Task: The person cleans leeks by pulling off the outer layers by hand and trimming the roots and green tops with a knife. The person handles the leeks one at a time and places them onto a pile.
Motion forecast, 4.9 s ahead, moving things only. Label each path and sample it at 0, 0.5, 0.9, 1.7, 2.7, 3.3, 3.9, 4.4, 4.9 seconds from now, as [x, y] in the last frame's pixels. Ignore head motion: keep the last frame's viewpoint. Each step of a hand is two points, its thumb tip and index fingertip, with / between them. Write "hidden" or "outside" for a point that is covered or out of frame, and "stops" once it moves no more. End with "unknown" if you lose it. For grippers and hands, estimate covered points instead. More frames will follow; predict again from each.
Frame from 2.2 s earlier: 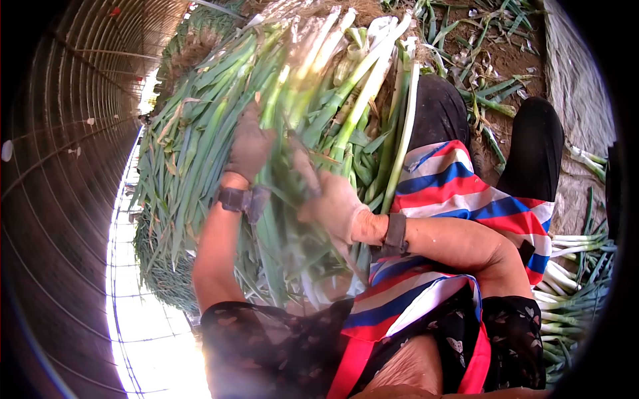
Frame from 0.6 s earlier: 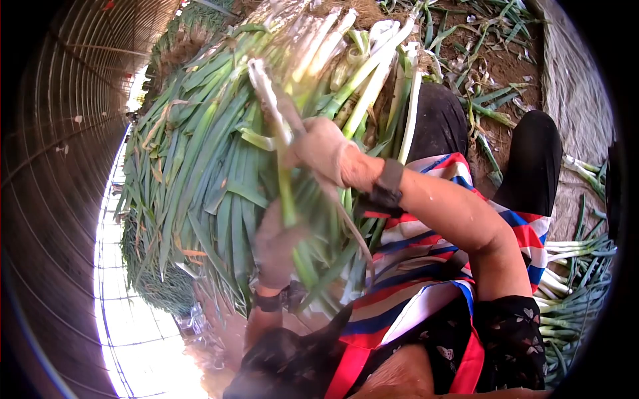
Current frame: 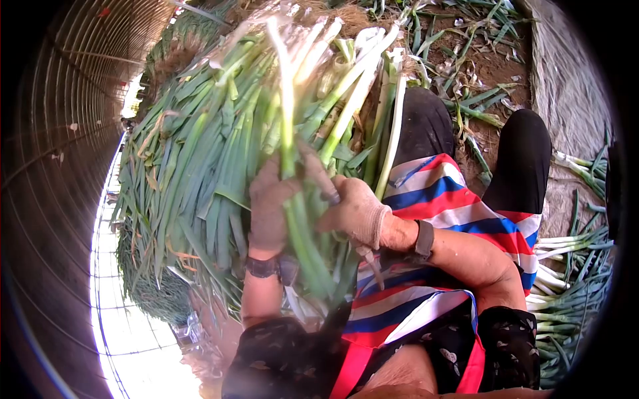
long-handled knife: [319, 178] [352, 144] [290, 181] [299, 175] [300, 190] [296, 191] [285, 137] [288, 197] [299, 206]
leek with a bent white stalk: [289, 150] [349, 129] [342, 149] stops
long slender leek: hidden hidden [249, 112] [266, 107] [269, 139] [269, 160] [271, 180] [252, 157] [255, 158]
left hand: [294, 179]/[302, 151] [343, 189]/[344, 174] [244, 129]/[236, 119] [278, 128]/[263, 115] [276, 168]/[260, 151] [273, 192]/[257, 176] [273, 220]/[260, 199] [261, 190]/[244, 167] [253, 186]/[245, 169]
right hand: [318, 222]/[327, 203] [334, 186]/[347, 175] [292, 219]/[298, 207] [290, 222]/[297, 202] [288, 236]/[301, 204] [286, 236]/[298, 205] [281, 165]/[289, 162] [289, 233]/[287, 199] [303, 246]/[310, 226]

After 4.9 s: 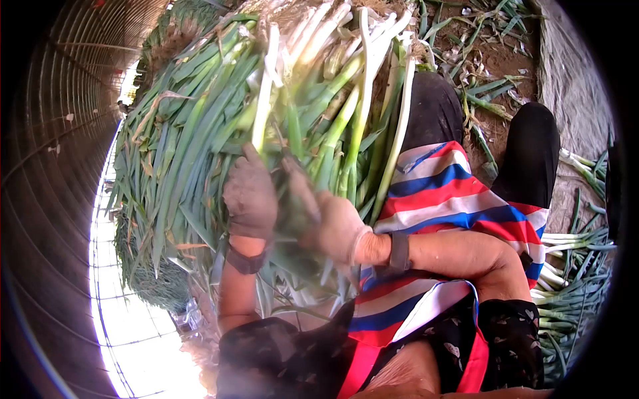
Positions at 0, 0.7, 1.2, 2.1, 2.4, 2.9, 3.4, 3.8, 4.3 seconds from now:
long-handled knife: [304, 192] [295, 159] [317, 156] [299, 169] [298, 166] [306, 176] [321, 119] [325, 89] [333, 82]
long slender leek: [258, 140] [272, 206] [269, 189] [374, 134] stops
straight medium leek: hidden hidden [266, 106] [263, 107] [264, 104] [260, 115] [292, 137] [301, 146] [299, 143]
left hand: [254, 170]/[246, 151] [293, 246]/[276, 222] [274, 225]/[291, 212] [267, 128]/[254, 116] [265, 122]/[253, 115] [258, 133]/[261, 134] [301, 168]/[282, 152] [306, 180]/[285, 165] [297, 175]/[306, 167]
right hand: [307, 233]/[315, 212] [293, 203]/[310, 185] [313, 208]/[316, 191] [301, 216]/[304, 191] [301, 209]/[305, 187] [306, 220]/[317, 202] [303, 156]/[313, 146] [313, 126]/[322, 121] [321, 123]/[331, 121]

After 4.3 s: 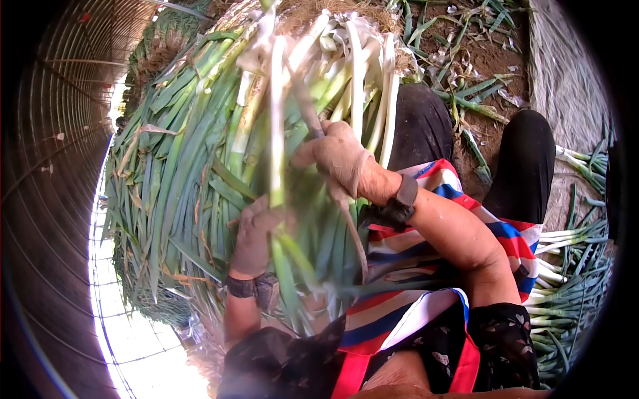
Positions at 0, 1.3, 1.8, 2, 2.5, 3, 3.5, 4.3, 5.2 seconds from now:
long-handled knife: [309, 115] [287, 212] [296, 207] [278, 223] [298, 196] [291, 204] [291, 195] [297, 103] [308, 181]
straight medium leek: [277, 185] [322, 184] stops
thick leek: [240, 140] [240, 140] [240, 140] [240, 140] [240, 140] [251, 153] [260, 158] [276, 149] [228, 166]
left hand: [279, 212]/[288, 200] [237, 191]/[224, 169] [221, 159]/[227, 147] [202, 150]/[193, 140] [179, 84]/[154, 71] [260, 174]/[241, 151] [258, 196]/[246, 188] [295, 204]/[271, 201] [245, 166]/[247, 165]
right hand: [298, 162]/[309, 157] [287, 260]/[293, 237] [294, 257]/[307, 233] [282, 271]/[296, 242] [289, 244]/[304, 221] [285, 250]/[300, 229] [285, 244]/[298, 222] [289, 139]/[290, 142] [302, 236]/[297, 221]

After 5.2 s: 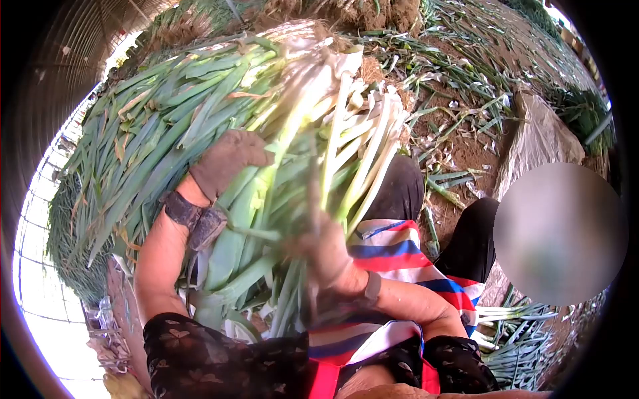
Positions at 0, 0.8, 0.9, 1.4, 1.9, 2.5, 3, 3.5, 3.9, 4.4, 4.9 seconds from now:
long-handled knife: [313, 199] [302, 219] [311, 198] [330, 114] [311, 162] [280, 179] [300, 138] [291, 141] [310, 129] [365, 154] [352, 132]
straight medium leek: [330, 160] [330, 160] [330, 160] [330, 160] [330, 160] [330, 160] [330, 160] [330, 160] [330, 160] [330, 160] [365, 177]
thick leek: [275, 155] [267, 155] [291, 156] [305, 169] [305, 169] [305, 169] [305, 169] [305, 169] [305, 169] [305, 169] [334, 166]
thin leek: [258, 122] [258, 122] [258, 122] [252, 126] [250, 129] [260, 168] [276, 178] [269, 185] [286, 199] [307, 169] [317, 152]
left hand: [265, 165]/[266, 165] [261, 163]/[268, 161] [280, 184]/[289, 179] [241, 145]/[238, 135] [247, 143]/[247, 143] [255, 187]/[261, 183] [265, 206]/[269, 211] [264, 205]/[269, 210] [261, 230]/[276, 232] [298, 206]/[291, 201] [327, 186]/[327, 173]
right hand: [292, 245]/[290, 230] [284, 259]/[283, 223] [289, 241]/[291, 218] [312, 129]/[315, 137] [286, 198]/[281, 190] [252, 211]/[253, 207] [283, 158]/[276, 151] [276, 176]/[270, 169] [292, 138]/[293, 146] [339, 178]/[344, 183] [332, 128]/[339, 142]

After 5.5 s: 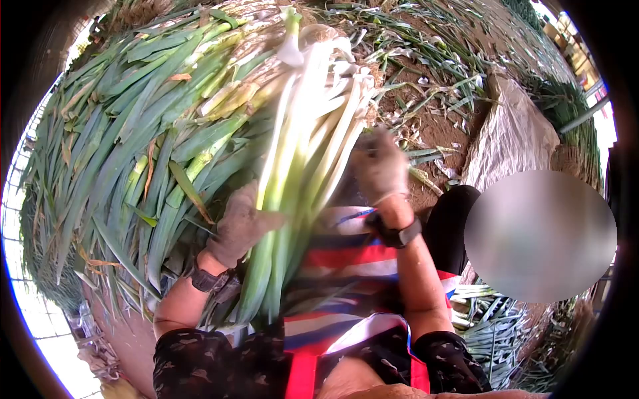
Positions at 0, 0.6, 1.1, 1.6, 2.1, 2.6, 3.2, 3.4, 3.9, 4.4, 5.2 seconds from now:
straight medium leek: [321, 175] [323, 164] [330, 179] [337, 202] [329, 213] [319, 213] [366, 234] [318, 212] [458, 255] outside hidden
thick leek: [282, 180] [312, 186] [318, 193] [327, 208] [328, 222] [310, 220] [341, 233] [298, 218] [410, 208] hidden hidden
thin leek: [266, 180] [294, 195] [302, 203] [312, 221] [322, 233] [298, 229] [312, 245] [275, 219] [392, 186] hidden hidden
left hand: [285, 217]/[286, 190] [282, 258]/[309, 234] [277, 252]/[308, 258] [290, 298]/[297, 285] [299, 290]/[302, 270] [286, 299]/[290, 276] [276, 301]/[290, 292] [265, 295]/[279, 279] [310, 280]/[321, 268] [417, 235]/[420, 212] [334, 214]/[320, 185]
right hand: [353, 149]/[360, 142] [315, 223]/[308, 220] [383, 87]/[386, 82] [399, 57]/[405, 42] [358, 143]/[363, 132] [406, 55]/[390, 38] [428, 118]/[432, 104] [476, 99]/[482, 87] [333, 278]/[328, 261] outside [447, 396]/outside

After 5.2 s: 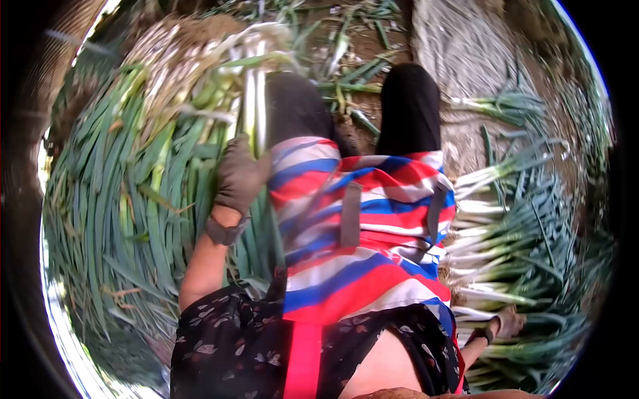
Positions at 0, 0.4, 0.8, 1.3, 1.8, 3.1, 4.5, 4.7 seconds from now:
small bunch of leeks: [254, 135] [255, 132] [246, 132] [275, 146] [273, 158] [289, 156] [259, 152] [267, 151]
left hand: [268, 152]/[244, 135] [262, 149]/[243, 136] [265, 142]/[250, 131] [276, 160]/[268, 145] [270, 183]/[262, 173] [276, 181]/[263, 160] [270, 171]/[236, 146] [266, 158]/[253, 147]
right hand: [513, 299]/[519, 318] [345, 135]/[339, 108] [281, 146]/[283, 123] [285, 85]/[290, 63] [339, 35]/[341, 40] [308, 62]/[304, 57] [267, 111]/[260, 108] [274, 111]/[267, 108]

